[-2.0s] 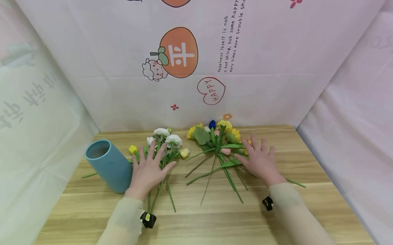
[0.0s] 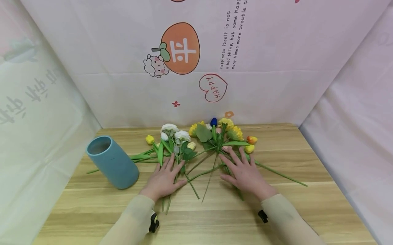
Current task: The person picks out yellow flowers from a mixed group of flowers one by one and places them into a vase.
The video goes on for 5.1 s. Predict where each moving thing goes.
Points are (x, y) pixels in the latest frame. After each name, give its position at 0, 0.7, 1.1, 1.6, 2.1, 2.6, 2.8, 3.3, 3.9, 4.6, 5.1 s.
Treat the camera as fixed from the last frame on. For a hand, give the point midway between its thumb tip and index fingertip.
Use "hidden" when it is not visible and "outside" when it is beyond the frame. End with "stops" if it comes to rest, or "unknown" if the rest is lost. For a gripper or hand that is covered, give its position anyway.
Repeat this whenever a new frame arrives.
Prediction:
yellow tulip: (161, 162) (178, 166) (177, 166) (178, 169) (178, 169) (185, 168) (186, 168) (187, 168) (178, 171) (177, 171) (174, 171)
yellow tulip: hidden (140, 155) (140, 155) (140, 155) (145, 158) (154, 154) (157, 154) stops
cream tulip: (143, 157) (158, 157) (159, 157) (165, 157) (165, 157) (161, 152) (161, 150) (157, 151) stops
white flower bunch: (177, 151) (196, 154) (197, 155) (198, 155) (198, 155) (198, 155) (199, 155) (202, 157) stops
left hand: (188, 171) (203, 178) (202, 177) (171, 159) (168, 164) (174, 168) (176, 169) (175, 172) (179, 173) (180, 178) (178, 178)
right hand: (225, 165) (220, 166) (216, 166) (199, 173) (182, 195) (195, 187) (199, 183) (204, 187) (188, 192) (194, 191) (202, 186)

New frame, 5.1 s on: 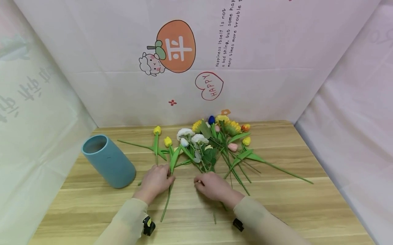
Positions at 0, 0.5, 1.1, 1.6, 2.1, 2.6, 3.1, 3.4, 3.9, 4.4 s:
yellow tulip: (172, 170) (171, 169) (164, 168) (157, 169) (160, 153) (169, 143) (133, 121) (110, 116) (97, 122) (99, 127)
white flower bunch: (200, 155) (200, 155) (204, 153) (208, 155) stops
left hand: (175, 177) (172, 176) (165, 175) (158, 174) (156, 159) (153, 148) (129, 127) (111, 127) (100, 136) (102, 136)
right hand: (199, 184) (212, 182) (221, 176) (234, 173) (253, 171) stops

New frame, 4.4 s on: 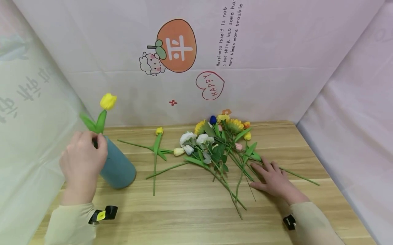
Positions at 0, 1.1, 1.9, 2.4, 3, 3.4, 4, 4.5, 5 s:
yellow tulip: (155, 157) (155, 157) (155, 157) (154, 157) (158, 158) (162, 152) (166, 147) (158, 140) (140, 128)
left hand: (103, 137) (160, 158) (160, 161) (158, 164) (157, 166) (161, 160) (159, 153) (148, 146) (132, 133)

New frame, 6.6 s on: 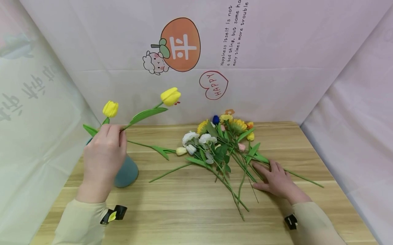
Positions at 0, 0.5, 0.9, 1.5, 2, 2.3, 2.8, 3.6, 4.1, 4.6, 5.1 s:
yellow tulip: (127, 127) (115, 128) (109, 126) (105, 134) stops
cream tulip: (157, 148) (157, 148) (157, 148) (157, 148) (157, 148) (157, 148) (157, 148) (157, 148) (157, 149) (157, 158) (158, 157)
left hand: (125, 130) (112, 135) (108, 139) (107, 143) (143, 147) (153, 147) (157, 150) (156, 150) (156, 150) (155, 157) (156, 156)

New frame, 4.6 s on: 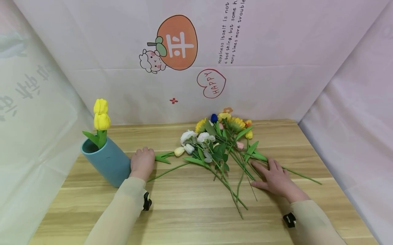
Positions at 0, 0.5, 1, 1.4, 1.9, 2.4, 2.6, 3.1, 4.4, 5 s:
cream tulip: (155, 157) (156, 156) (154, 147) (156, 139) (166, 140) (172, 142) (169, 141) (151, 133) (124, 120) (108, 123)
left hand: (153, 156) (154, 155) (152, 147) (154, 137) (166, 138) (173, 142) (169, 140) (153, 133) (124, 121) (108, 133)

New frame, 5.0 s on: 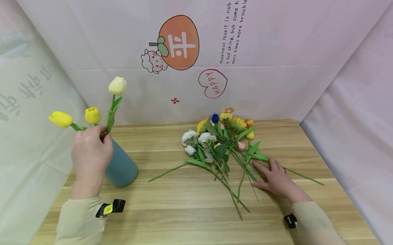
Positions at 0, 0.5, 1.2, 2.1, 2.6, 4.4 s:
cream tulip: (110, 122) (105, 125) (106, 131) stops
white flower bunch: (211, 154) (211, 154) (211, 154) (211, 154) (211, 154) (201, 153)
left hand: (110, 132) (111, 145) (169, 153) (188, 158) unknown

